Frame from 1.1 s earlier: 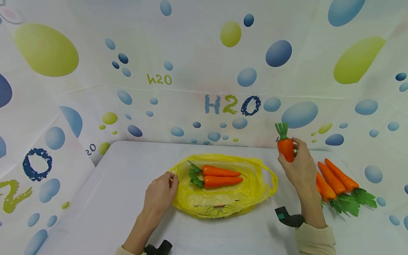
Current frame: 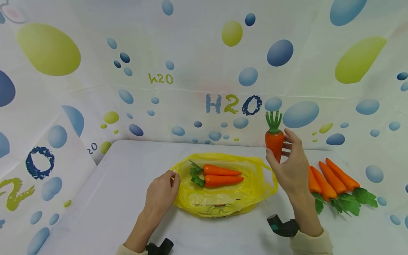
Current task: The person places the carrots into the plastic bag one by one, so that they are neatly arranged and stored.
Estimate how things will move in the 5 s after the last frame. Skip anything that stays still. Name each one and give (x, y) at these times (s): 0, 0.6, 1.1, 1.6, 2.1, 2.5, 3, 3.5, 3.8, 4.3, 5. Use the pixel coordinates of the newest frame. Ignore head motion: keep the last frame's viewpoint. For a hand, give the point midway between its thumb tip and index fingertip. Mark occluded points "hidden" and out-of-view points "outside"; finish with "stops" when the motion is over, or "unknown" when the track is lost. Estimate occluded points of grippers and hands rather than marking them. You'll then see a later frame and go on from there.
thick orange carrot with short green stalks: (275, 145) (262, 148) (247, 157) (228, 169) (217, 180) (215, 186) (214, 189) (213, 187) (213, 186) (221, 186) (221, 186)
right hand: (272, 141) (259, 145) (240, 153) (222, 167) (213, 179) (209, 188) (210, 190) (211, 186) (211, 186) (229, 164) (276, 151)

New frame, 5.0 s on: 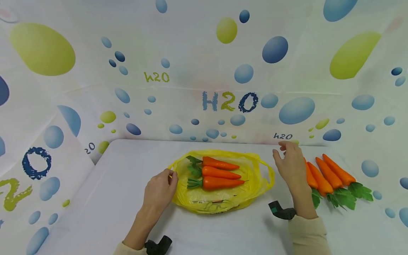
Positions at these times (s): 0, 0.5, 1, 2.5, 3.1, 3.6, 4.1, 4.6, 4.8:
thick orange carrot with short green stalks: (294, 169) (294, 169) (295, 166) (290, 163) (289, 156) (290, 147) (286, 140) (270, 140) (256, 144)
right hand: (273, 148) (290, 155) (295, 162) (287, 169) (288, 158) (288, 147) (282, 139) (265, 140) (253, 145)

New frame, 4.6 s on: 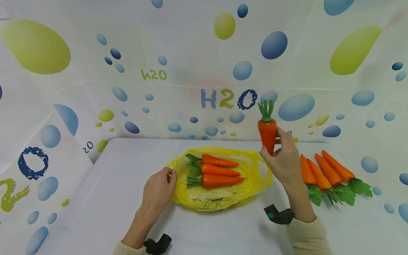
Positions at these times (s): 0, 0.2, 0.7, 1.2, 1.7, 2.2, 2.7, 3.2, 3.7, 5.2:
thick orange carrot with short green stalks: (268, 137) (254, 142) (235, 153) (222, 170) (217, 184) (215, 193) (215, 191) (218, 191) stops
right hand: (264, 138) (252, 143) (231, 155) (220, 172) (217, 187) (218, 191) (220, 191) (226, 180) (257, 153) (300, 162)

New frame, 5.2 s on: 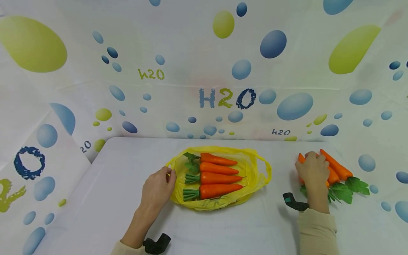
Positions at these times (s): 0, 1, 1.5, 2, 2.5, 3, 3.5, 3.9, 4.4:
orange carrot with broad green leaves: (301, 162) (300, 166) (298, 165) (298, 153) (294, 136) (280, 127) (252, 133) (230, 145) (216, 159)
right hand: (298, 161) (297, 172) (294, 172) (295, 161) (290, 142) (275, 135) (249, 141) (230, 150) (219, 161)

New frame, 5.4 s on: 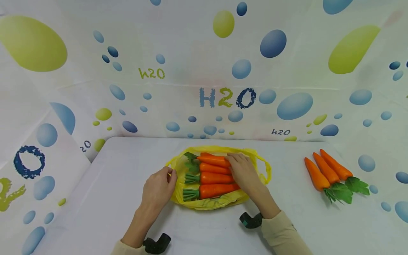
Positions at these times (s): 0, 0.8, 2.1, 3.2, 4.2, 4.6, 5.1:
orange carrot with broad green leaves: (317, 176) (317, 176) (317, 176) (311, 165) (309, 165) (307, 156) (302, 146)
right hand: (223, 163) (237, 148) (299, 152) (310, 170) (306, 173) (305, 163) (299, 152)

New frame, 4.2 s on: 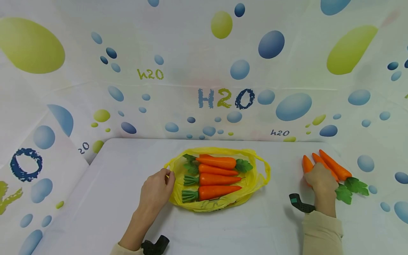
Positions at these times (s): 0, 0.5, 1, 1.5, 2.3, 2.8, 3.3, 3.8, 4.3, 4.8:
orange carrot with broad green leaves: (308, 166) (306, 157) (301, 147) (294, 140) (277, 135) (265, 136) (252, 139) (236, 146) (217, 160) (213, 164)
right hand: (306, 173) (304, 164) (298, 153) (291, 147) (275, 141) (265, 142) (252, 144) (237, 150) (219, 162) (216, 167)

